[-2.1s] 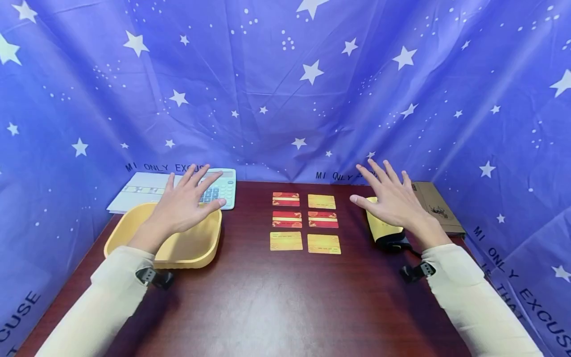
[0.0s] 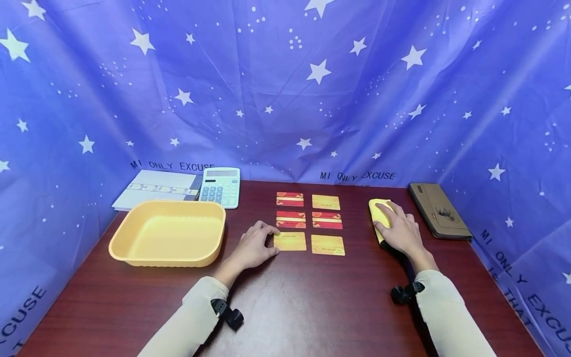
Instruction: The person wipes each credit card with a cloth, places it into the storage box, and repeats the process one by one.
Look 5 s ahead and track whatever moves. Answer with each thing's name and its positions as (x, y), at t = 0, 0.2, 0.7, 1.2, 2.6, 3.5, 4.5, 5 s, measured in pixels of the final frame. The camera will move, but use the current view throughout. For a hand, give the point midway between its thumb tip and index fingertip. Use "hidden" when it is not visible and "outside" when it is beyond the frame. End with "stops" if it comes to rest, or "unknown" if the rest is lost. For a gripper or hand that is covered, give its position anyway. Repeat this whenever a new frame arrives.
folded yellow and black cloth: (383, 222) (383, 222) (382, 221) (381, 220) (336, 210) (306, 220) (313, 215) (325, 210)
gold credit card: (290, 241) (290, 241) (290, 241) (288, 239) (290, 205) (285, 206) (293, 207) (294, 202)
left hand: (283, 243) (283, 243) (284, 242) (282, 242) (282, 204) (287, 205) (289, 203) (283, 200)
right hand: (381, 214) (382, 215) (382, 213) (383, 213) (335, 202) (302, 216) (309, 209) (322, 201)

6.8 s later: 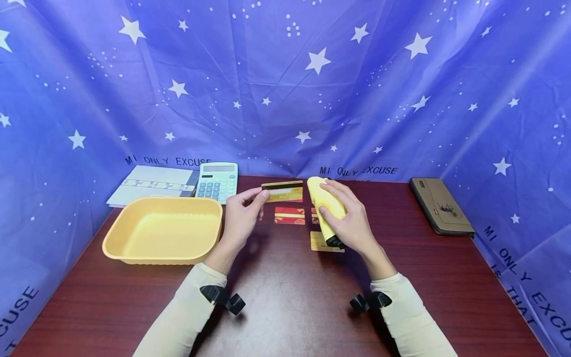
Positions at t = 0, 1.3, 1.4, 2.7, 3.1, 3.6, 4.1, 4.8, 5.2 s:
folded yellow and black cloth: (327, 208) (328, 208) (327, 208) (302, 220) (310, 215) (325, 209) (330, 207) stops
gold credit card: (283, 191) (287, 195) (287, 195) hidden (289, 205) (295, 202) (289, 201) (207, 207) (194, 218)
left hand: (272, 191) (277, 194) (277, 194) (290, 201) (290, 203) (285, 200) (276, 197) (194, 201) (181, 213)
right hand: (325, 198) (326, 197) (325, 197) (300, 214) (307, 208) (323, 197) (328, 195) stops

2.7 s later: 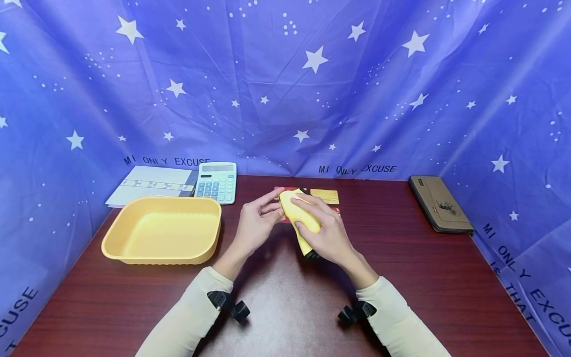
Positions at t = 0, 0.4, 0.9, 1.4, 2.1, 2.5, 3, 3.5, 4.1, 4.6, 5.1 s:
folded yellow and black cloth: (301, 219) (308, 214) (323, 208) (328, 205) (330, 205) (329, 206) (331, 206) (332, 205) (338, 203) stops
gold credit card: hidden (287, 204) (293, 201) (287, 200) (206, 206) (192, 217) (190, 225) (196, 234) stops
left hand: (288, 200) (289, 202) (284, 199) (274, 196) (193, 200) (179, 212) (180, 217) (178, 218) (243, 210) (282, 216) (282, 214)
right hand: (298, 212) (306, 207) (321, 195) (326, 193) (328, 193) (327, 194) (328, 194) (330, 192) (336, 191) (340, 190) (342, 189)

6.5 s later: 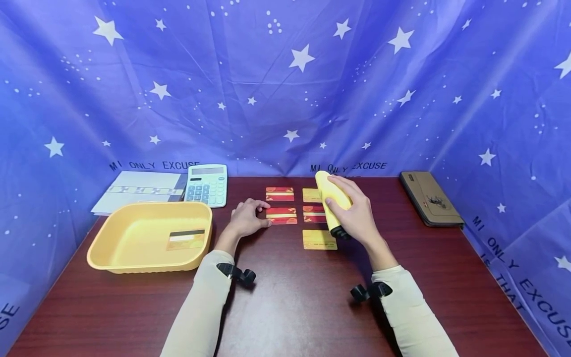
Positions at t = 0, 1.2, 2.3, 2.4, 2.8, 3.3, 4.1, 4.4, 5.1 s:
folded yellow and black cloth: (334, 202) (332, 203) (330, 201) (330, 202) (326, 203) (321, 204) (307, 212) (302, 215) (313, 208)
red credit card with gold band: (282, 215) (274, 194) (278, 186) (279, 186) (282, 193) (286, 195) (282, 199) (277, 195) (288, 201)
left hand: (274, 216) (266, 196) (267, 188) (268, 187) (273, 192) (280, 194) (287, 197) stops
right hand: (331, 189) (331, 190) (329, 189) (328, 189) (324, 191) (319, 194) (304, 204) (299, 209) (311, 198)

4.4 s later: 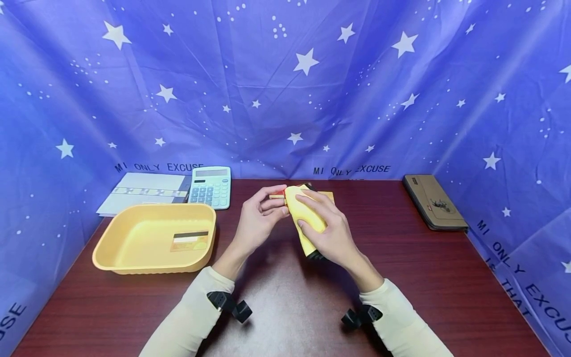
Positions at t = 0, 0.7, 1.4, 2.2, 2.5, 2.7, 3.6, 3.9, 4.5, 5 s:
folded yellow and black cloth: (305, 217) (317, 210) (333, 202) (332, 204) (333, 204) (333, 204) (331, 205) (331, 205) (322, 209) (319, 212)
red credit card with gold band: (281, 196) (292, 202) (292, 194) (290, 193) (289, 192) (287, 189) (285, 194) (284, 194) (286, 196) (288, 198)
left hand: (292, 199) (291, 200) (278, 193) (277, 194) (277, 193) (277, 191) (273, 192) (272, 189) (276, 191) (280, 193)
right hand: (302, 211) (315, 200) (332, 190) (331, 191) (331, 191) (331, 191) (330, 192) (329, 193) (320, 197) (316, 200)

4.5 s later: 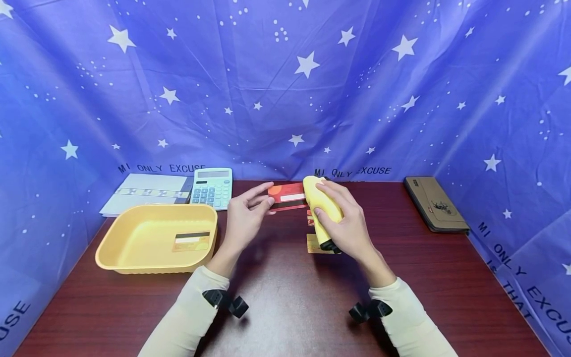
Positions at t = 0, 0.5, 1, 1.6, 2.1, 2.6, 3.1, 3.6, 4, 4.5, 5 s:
folded yellow and black cloth: (323, 210) (319, 212) (312, 216) (302, 223) (307, 219) (320, 213) (330, 207) stops
red credit card with gold band: (287, 196) (289, 199) (286, 200) (277, 199) (283, 201) (291, 203) (293, 200) (260, 193) (219, 202) (186, 210) (187, 230)
left hand: (277, 192) (281, 194) (285, 196) (288, 198) (289, 200) (289, 200) (282, 196) (247, 187) (204, 196) (172, 208) (173, 222)
right hand: (321, 198) (317, 201) (309, 208) (299, 215) (304, 210) (319, 199) (327, 195) stops

